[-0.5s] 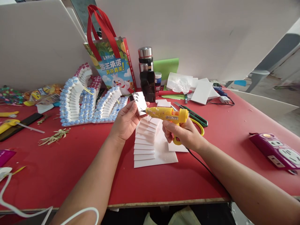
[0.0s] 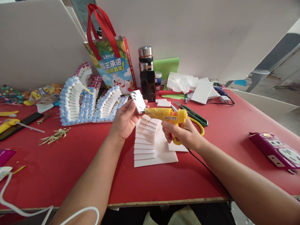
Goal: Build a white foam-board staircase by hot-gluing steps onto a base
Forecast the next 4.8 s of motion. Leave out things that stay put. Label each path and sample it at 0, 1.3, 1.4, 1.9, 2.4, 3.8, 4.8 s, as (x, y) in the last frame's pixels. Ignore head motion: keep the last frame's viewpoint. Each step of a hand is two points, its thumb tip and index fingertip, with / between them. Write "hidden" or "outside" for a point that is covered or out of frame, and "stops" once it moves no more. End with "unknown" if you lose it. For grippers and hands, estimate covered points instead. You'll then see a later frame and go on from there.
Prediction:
yellow hot glue gun: (170, 116) (181, 107) (181, 107) (180, 107) (178, 109) (173, 113) (170, 117)
white foam step piece with black markings: (139, 101) (149, 111) (150, 111) (149, 111) (148, 109) (143, 105) (139, 102)
left hand: (137, 102)/(141, 99) (146, 110)/(152, 107) (145, 111)/(151, 107) (145, 111)/(151, 106) (143, 109)/(148, 105) (139, 105)/(141, 101) (136, 103)/(140, 99)
right hand: (163, 123)/(171, 137) (173, 111)/(177, 129) (173, 112)/(177, 129) (172, 112)/(178, 129) (170, 115)/(176, 131) (165, 120)/(174, 132) (162, 124)/(170, 135)

